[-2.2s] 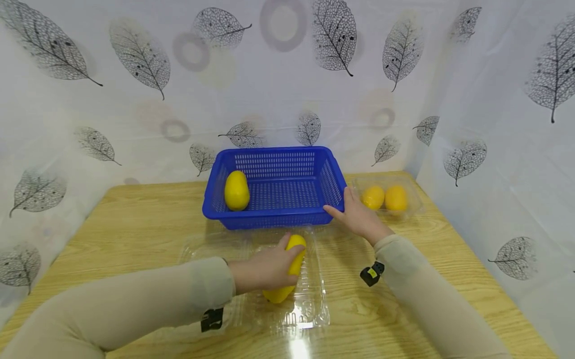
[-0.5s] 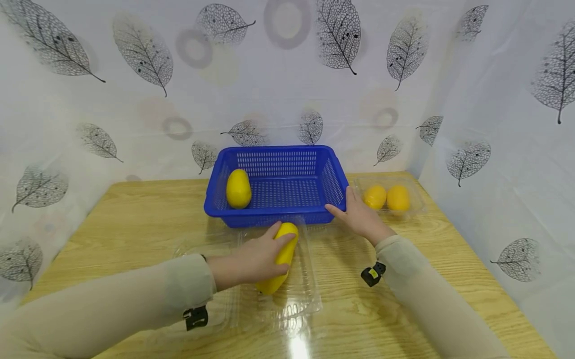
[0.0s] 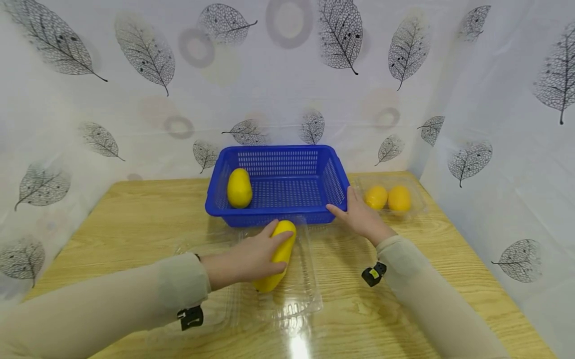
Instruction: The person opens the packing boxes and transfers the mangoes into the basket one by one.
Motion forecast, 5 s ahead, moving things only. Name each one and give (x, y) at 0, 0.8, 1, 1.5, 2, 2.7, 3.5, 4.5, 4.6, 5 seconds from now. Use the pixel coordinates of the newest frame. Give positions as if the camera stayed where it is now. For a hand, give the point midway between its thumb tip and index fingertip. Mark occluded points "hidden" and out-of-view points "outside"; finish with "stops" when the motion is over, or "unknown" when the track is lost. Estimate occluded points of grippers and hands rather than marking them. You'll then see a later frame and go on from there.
yellow mango: (276, 256) (272, 254) (272, 249) (270, 219) (264, 200) (255, 184) (253, 172) (258, 175) stops
left hand: (289, 249) (285, 246) (285, 239) (284, 209) (279, 187) (269, 168) (266, 158) (270, 161) stops

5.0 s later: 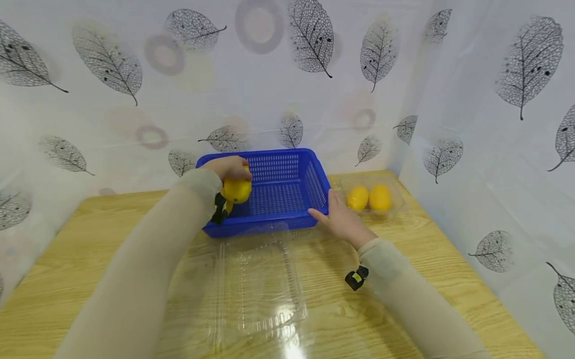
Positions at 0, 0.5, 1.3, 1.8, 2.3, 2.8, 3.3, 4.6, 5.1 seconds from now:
yellow mango: (236, 185) (237, 187) (241, 191) (243, 197) (246, 202) (247, 203) (247, 201) stops
left hand: (248, 171) (249, 173) (253, 179) (255, 190) (251, 195) (255, 200) (254, 197) (250, 194) (246, 191)

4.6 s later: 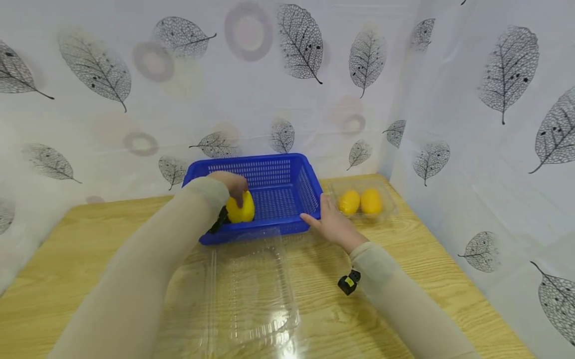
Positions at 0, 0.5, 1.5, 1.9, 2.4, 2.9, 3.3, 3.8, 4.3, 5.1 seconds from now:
large clear plastic clamshell box: (213, 299) (213, 299) (213, 299) (213, 299) (213, 299) (213, 299) (213, 299) (213, 299) (210, 296) (176, 298)
left hand: (242, 199) (237, 196) (216, 193) (207, 197) (189, 204) (176, 223) (194, 246) (211, 276) (223, 285) (195, 286)

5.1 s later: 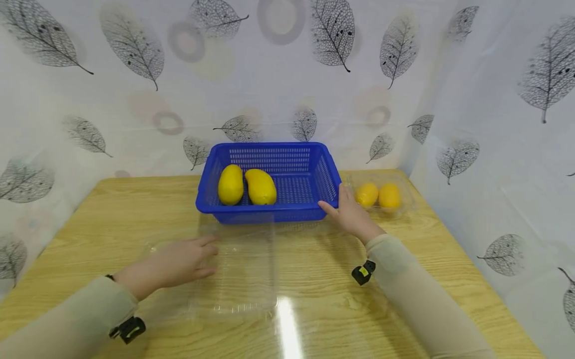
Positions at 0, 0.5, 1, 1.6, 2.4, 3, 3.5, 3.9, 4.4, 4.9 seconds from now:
large clear plastic clamshell box: (198, 273) (171, 273) stops
small clear plastic clamshell box: (379, 195) (379, 195) (379, 195) (380, 193) (379, 202) (371, 228) (350, 250) (321, 253) (310, 249) (312, 247)
orange-yellow mango: (367, 195) (367, 195) (367, 195) (366, 197) (367, 205) (357, 231) (335, 254) (307, 260) (296, 253) (296, 250)
orange-yellow mango: (390, 196) (390, 196) (390, 196) (390, 199) (390, 201) (383, 226) (363, 246) (334, 250) (327, 250) (326, 247)
left hand: (215, 263) (195, 259) (199, 256) (249, 267) (321, 284) (319, 279) (313, 286) (301, 291) (285, 281) (284, 278)

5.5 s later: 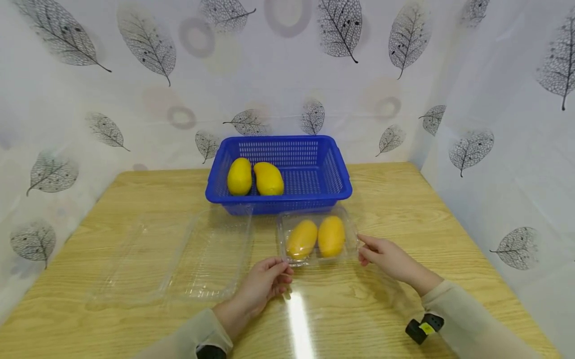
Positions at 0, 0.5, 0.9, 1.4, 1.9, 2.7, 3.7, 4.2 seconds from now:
left hand: (290, 266) (290, 263) (291, 262) (289, 262) (290, 262) (288, 262) (287, 265) (293, 283)
right hand: (357, 241) (357, 241) (359, 242) (358, 253) (356, 250) (354, 250) (358, 268) (360, 270)

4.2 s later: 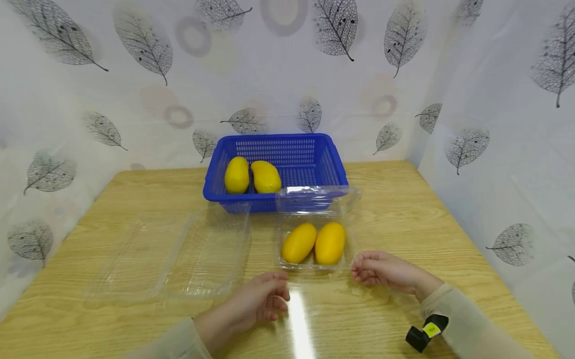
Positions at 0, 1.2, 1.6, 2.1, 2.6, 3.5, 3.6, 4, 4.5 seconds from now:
small clear plastic clamshell box: (315, 232) (315, 234) (327, 244) (341, 251) (345, 253) (340, 246) stops
orange-yellow mango: (330, 243) (327, 250) (323, 271) (316, 277) (316, 275) (308, 263) stops
left hand: (289, 281) (294, 275) (285, 268) (281, 245) (283, 232) (310, 226) (308, 228) (305, 229) (307, 233)
right hand: (356, 268) (348, 213) (362, 239) (374, 268) (393, 221) (343, 180) (332, 180) stops

